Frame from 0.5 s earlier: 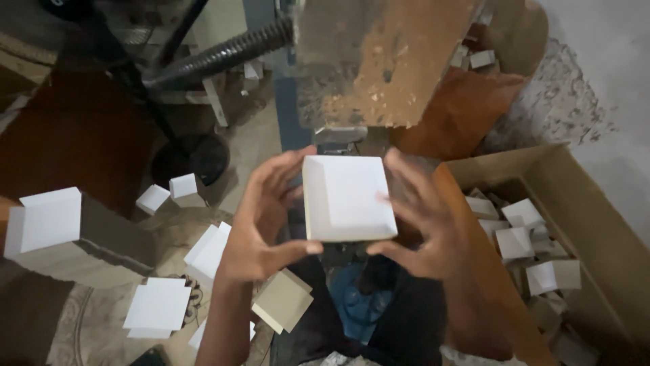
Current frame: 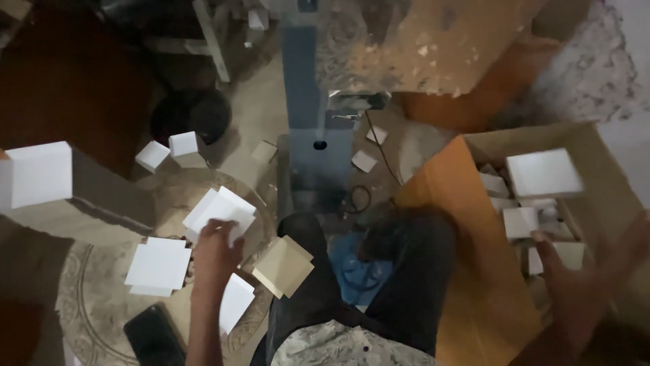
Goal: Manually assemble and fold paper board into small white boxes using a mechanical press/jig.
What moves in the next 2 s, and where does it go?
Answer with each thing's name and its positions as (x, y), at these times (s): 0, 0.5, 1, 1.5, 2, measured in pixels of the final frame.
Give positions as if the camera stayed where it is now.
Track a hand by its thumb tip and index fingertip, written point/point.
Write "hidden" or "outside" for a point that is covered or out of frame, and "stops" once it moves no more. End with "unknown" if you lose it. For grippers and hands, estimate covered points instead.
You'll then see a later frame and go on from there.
small white folded box: (544, 173) (519, 170) stops
white and tan paperboard blank: (219, 213) (322, 215) (343, 123) (344, 111) (362, 132)
left hand: (244, 238)/(237, 224) (281, 215)/(279, 205) (307, 107)/(301, 93) (315, 116)/(311, 100) (332, 141)/(347, 129)
right hand: (529, 238)/(615, 215) (349, 221)/(361, 176) (376, 112)/(384, 107) (376, 119)/(394, 98) (376, 131)/(386, 100)

